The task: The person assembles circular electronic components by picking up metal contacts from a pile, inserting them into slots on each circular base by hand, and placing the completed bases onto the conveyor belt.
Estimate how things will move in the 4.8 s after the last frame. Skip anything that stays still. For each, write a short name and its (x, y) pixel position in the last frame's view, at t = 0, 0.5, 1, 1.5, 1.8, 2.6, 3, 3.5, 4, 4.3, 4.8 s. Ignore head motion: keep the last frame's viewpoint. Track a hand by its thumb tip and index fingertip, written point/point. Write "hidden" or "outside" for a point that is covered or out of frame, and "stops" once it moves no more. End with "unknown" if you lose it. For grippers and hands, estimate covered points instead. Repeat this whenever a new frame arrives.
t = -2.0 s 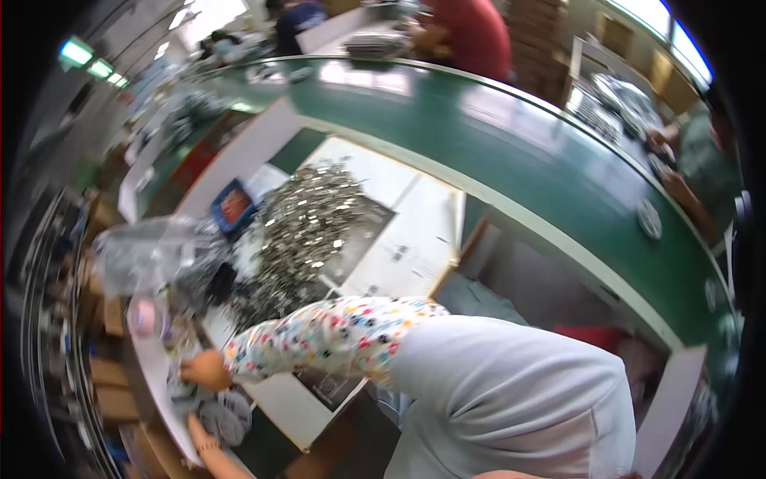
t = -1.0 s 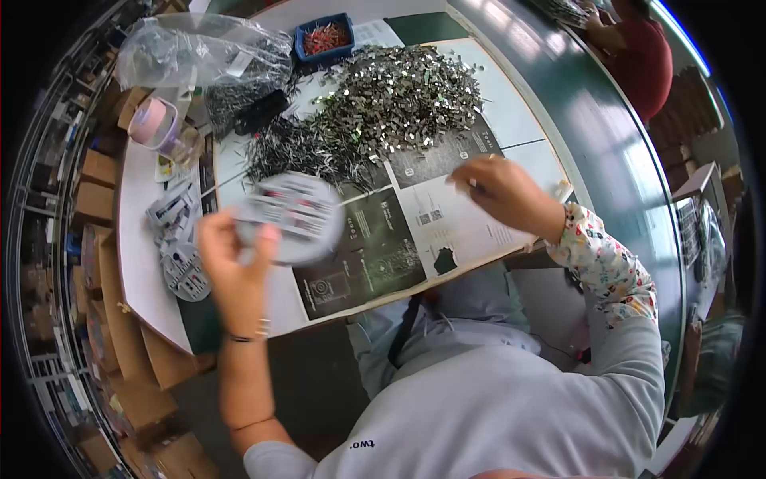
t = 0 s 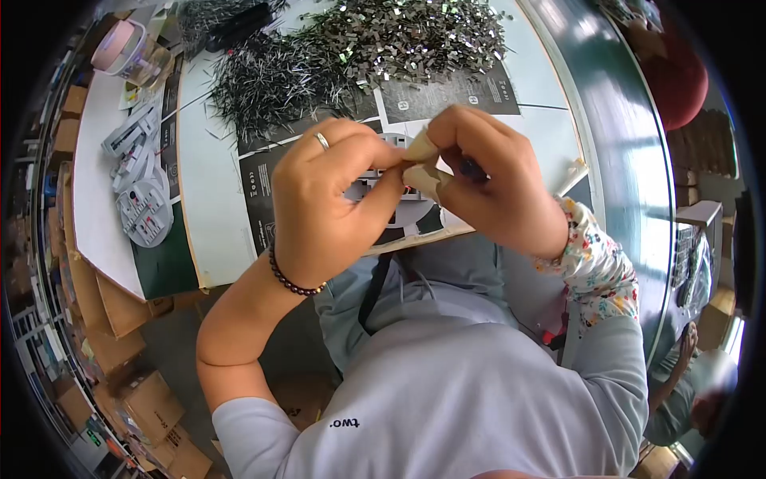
small screwdriver: (474, 169) (472, 185) (469, 197) (467, 208) hidden hidden hidden hidden hidden hidden hidden
left hand: (397, 171)/(393, 157) (392, 210)/(398, 194) (414, 199)/(405, 198) (411, 200)/(402, 198) (408, 201)/(399, 199) (404, 205)/(400, 192) (335, 124)/(325, 121) (309, 121)/(312, 107) (358, 167)/(355, 156) (372, 185)/(370, 179) (372, 194)/(374, 189)
right hand: (437, 176)/(434, 158) (451, 235)/(440, 221) (461, 217)/(450, 203) (449, 198)/(441, 182) (447, 204)/(435, 185) (457, 224)/(433, 195) (461, 213)/(434, 188) (414, 91)/(404, 84) (451, 109)/(439, 100) (456, 125)/(441, 112) (431, 135)/(418, 119)

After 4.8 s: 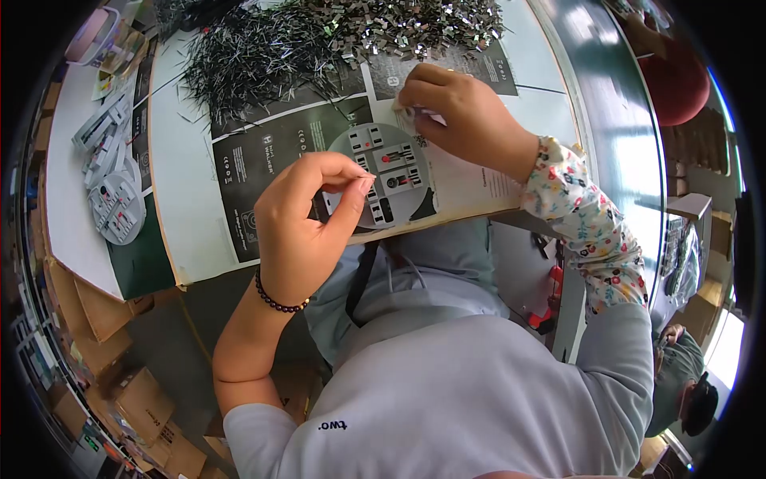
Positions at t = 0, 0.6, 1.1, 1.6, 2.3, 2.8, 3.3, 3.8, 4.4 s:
small screwdriver: hidden (470, 139) (472, 157) (437, 140) (435, 142) (439, 146) (445, 153) (454, 164) hidden
left hand: (359, 179)/(361, 173) (373, 182)/(374, 177) (377, 178)/(380, 175) (396, 173)/(392, 168) (399, 180)/(394, 175) (397, 198)/(397, 187) (397, 195)/(399, 181) (398, 223)/(429, 187) (401, 225)/(412, 190)
right hand: (423, 114)/(409, 97) (465, 141)/(455, 126) (472, 165)/(461, 150) (431, 164)/(416, 160) (439, 158)/(420, 155) (443, 199)/(430, 179) (449, 219)/(426, 184) (531, 109)/(515, 157) (447, 144)/(460, 177)

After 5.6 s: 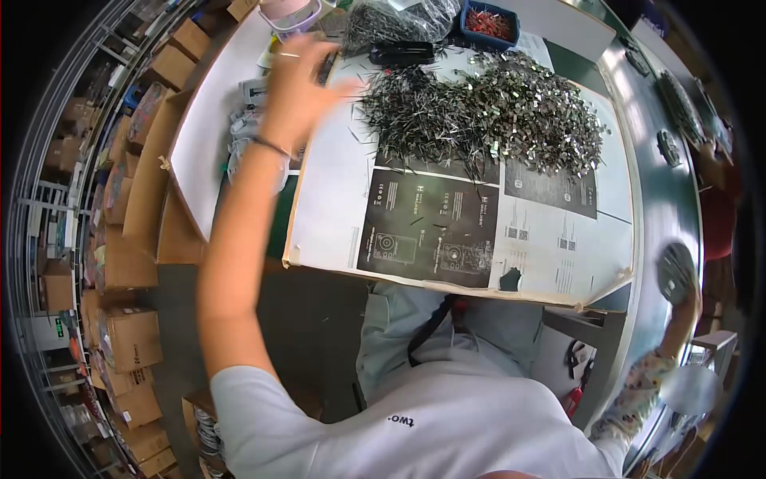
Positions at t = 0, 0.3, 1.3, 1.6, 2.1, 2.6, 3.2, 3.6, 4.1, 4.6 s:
round gray plastic base: (676, 273) (664, 341) (664, 341) (664, 341) (664, 341) (664, 341) (664, 341) hidden hidden hidden
round gray plastic base: hidden (262, 80) (501, 245) stops
small screwdriver: hidden hidden hidden (581, 233) (562, 276) (561, 277) (561, 279) (561, 279) (550, 279) (539, 278)
left hand: (349, 95)/(339, 52) (226, 91)/(226, 83) (457, 264)/(463, 223) (539, 232)/(539, 220) (520, 254)/(521, 255) (515, 256)/(520, 249) (513, 260)/(517, 252) (512, 260)/(511, 257) stops
right hand: (690, 286)/(686, 271) (677, 376)/(678, 372) (568, 198)/(561, 179) (556, 220)/(555, 198) (545, 271)/(549, 257) (523, 297)/(524, 283) (531, 296)/(529, 283) (544, 279)/(541, 261) (536, 276)/(535, 259) (536, 275)/(533, 261)

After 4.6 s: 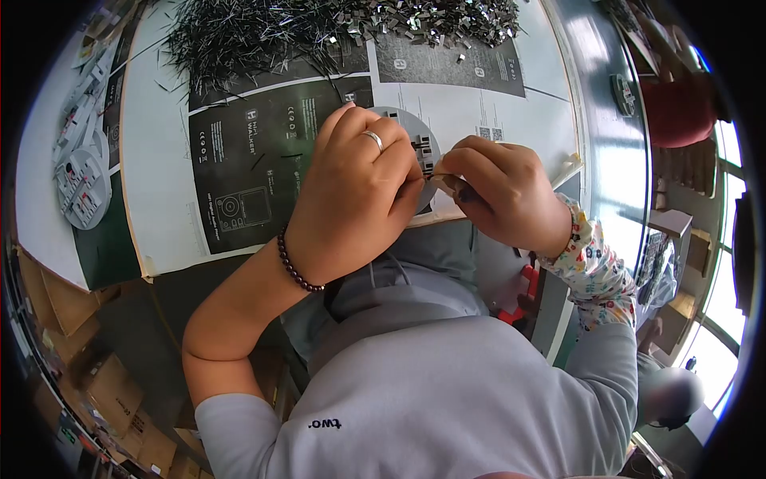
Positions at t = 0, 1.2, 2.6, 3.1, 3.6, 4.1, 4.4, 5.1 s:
round gray plastic base: (401, 153) (383, 164) stops
small screwdriver: (462, 193) hidden hidden hidden hidden (533, 142) (414, 77) (451, 75)
left hand: (406, 179)/(403, 176) (222, 98)/(214, 92) (246, 64)/(251, 50) (250, 63)/(249, 55) (236, 74)/(238, 67) (234, 58)/(240, 52) (303, 48)/(314, 40) (310, 83)/(305, 81)
right hand: (457, 187)/(447, 171) (471, 193)/(442, 168) (475, 90)/(471, 75) (497, 146)/(489, 130) (501, 144)/(498, 132) (506, 136)/(505, 121) (378, 92)/(366, 69) (423, 79)/(418, 64)

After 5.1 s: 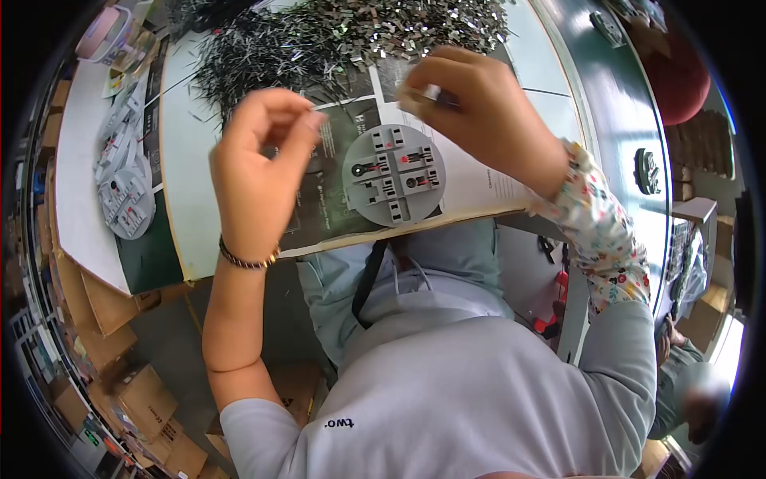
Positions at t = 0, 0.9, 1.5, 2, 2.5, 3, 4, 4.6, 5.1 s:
small screwdriver: (440, 95) (465, 147) (461, 149) (459, 152) (459, 150) (456, 156) (447, 176) (455, 188) hidden
left hand: (322, 115)/(319, 113) (396, 175)/(403, 172) (398, 175)/(398, 168) (409, 178)/(407, 174) (414, 180)/(412, 176) (412, 199)/(412, 189) (415, 227)/(426, 187) (414, 224)/(425, 187) (418, 229)/(427, 193)
right hand: (417, 101)/(410, 89) (453, 166)/(442, 160) (450, 167)/(437, 163) (452, 168)/(438, 165) (449, 165)/(441, 155) (455, 198)/(436, 180) (488, 114)/(475, 150) (499, 159)/(499, 195) (558, 153)/(521, 178)

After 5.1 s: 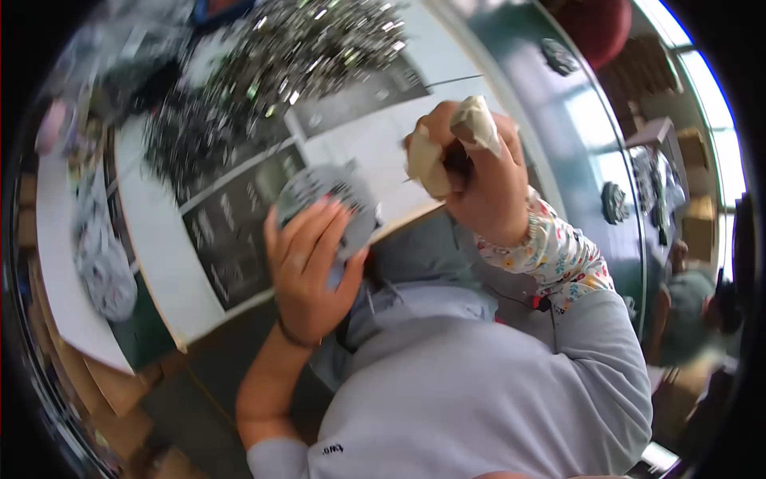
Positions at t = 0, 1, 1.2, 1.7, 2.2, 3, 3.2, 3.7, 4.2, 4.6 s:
round gray plastic base: (327, 211) (611, 169) (611, 169) (611, 169) (611, 169) (611, 169) (611, 169) (611, 169) (611, 169) hidden
round gray plastic base: (614, 204) (604, 203) (499, 201) (329, 200) (331, 198) (334, 192) (329, 193) (338, 187) (334, 176) (331, 174)
small screwdriver: hidden hidden hidden hidden hidden (405, 134) (414, 190) (408, 184) (404, 179) (391, 174)
left hand: (361, 248)/(356, 212) (456, 189)/(463, 165) (453, 187)/(441, 147) (324, 243)/(294, 195) (348, 223)/(340, 178) (345, 182)/(334, 171) (335, 198)/(328, 188) (353, 198)/(343, 196) (348, 192)/(341, 192) (342, 189)/(335, 185)
right hand: (442, 136)/(420, 172) (618, 199)/(616, 198) (525, 165)/(507, 147) (366, 84)/(353, 79) (370, 89)/(349, 82) (386, 154)/(368, 139) (394, 190)/(376, 178) (398, 204)/(374, 190) (388, 181)/(370, 164) (385, 172)/(361, 162)

